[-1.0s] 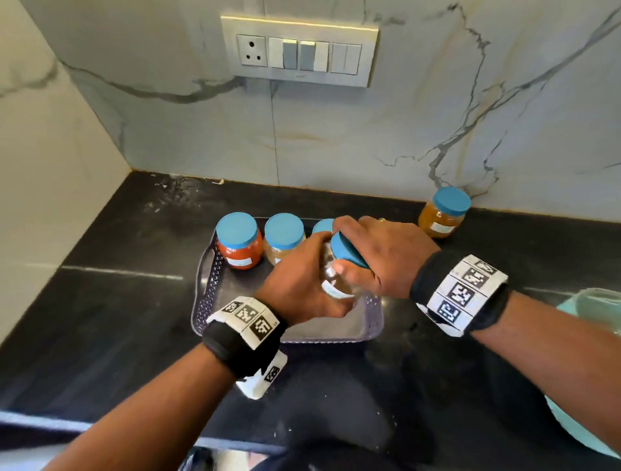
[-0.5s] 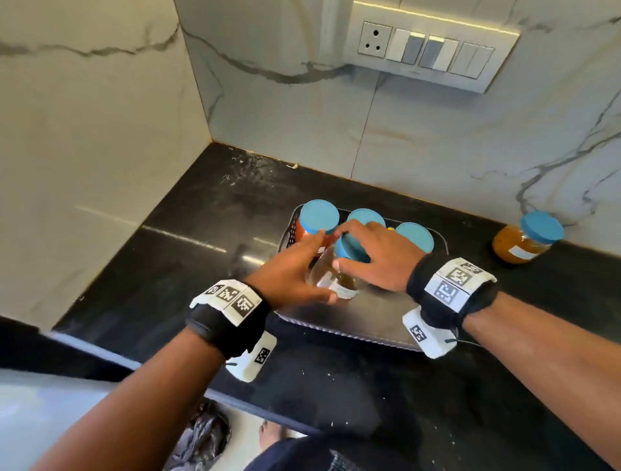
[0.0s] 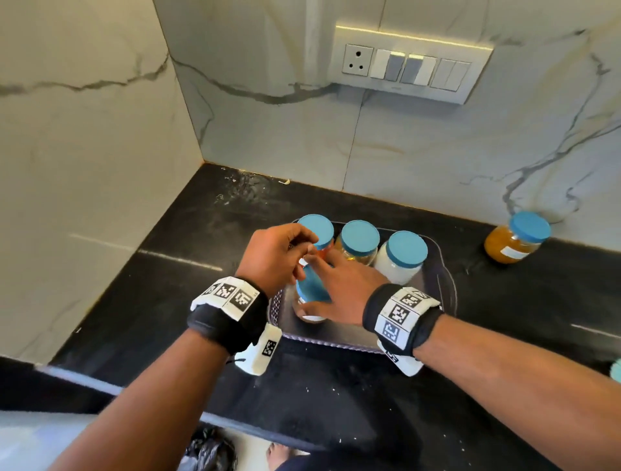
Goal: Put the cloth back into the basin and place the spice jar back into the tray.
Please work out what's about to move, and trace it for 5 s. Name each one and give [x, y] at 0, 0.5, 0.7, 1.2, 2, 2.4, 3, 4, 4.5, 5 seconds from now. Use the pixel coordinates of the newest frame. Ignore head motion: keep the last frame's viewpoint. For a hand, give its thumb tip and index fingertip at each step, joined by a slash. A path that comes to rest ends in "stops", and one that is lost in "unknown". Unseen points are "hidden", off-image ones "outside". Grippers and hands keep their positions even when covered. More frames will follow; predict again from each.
brown spice jar with blue lid: [311, 294] [324, 286] [324, 286] [324, 286] [324, 286] [324, 286] [324, 286] [324, 286] [324, 286] [393, 235]
yellow-orange spice jar with blue lid: [516, 239] [516, 239] [516, 238] [503, 247] [456, 260] [387, 288] [370, 298] [412, 258] [412, 258] [416, 249]
purple plastic tray: [367, 289] [367, 289] [367, 289] [367, 289] [367, 289] [367, 289] [367, 289] [407, 256] [414, 254] [405, 255]
left hand: [300, 246]/[310, 243] [504, 229]/[493, 240] [542, 240]/[536, 244] [523, 247]/[527, 243] [500, 306]/[468, 232] [377, 294]/[361, 245] [283, 277]/[270, 252] [337, 238]/[331, 228] [377, 213]/[357, 204] [385, 252]/[374, 212]
right hand: [299, 309]/[306, 254] [503, 239]/[508, 235] [533, 236]/[559, 209] [510, 246]/[531, 217] [496, 220]/[468, 216] [388, 302]/[385, 250] [382, 309]/[387, 258] [491, 274]/[490, 278] [466, 248]/[476, 230] [418, 258]/[443, 221]

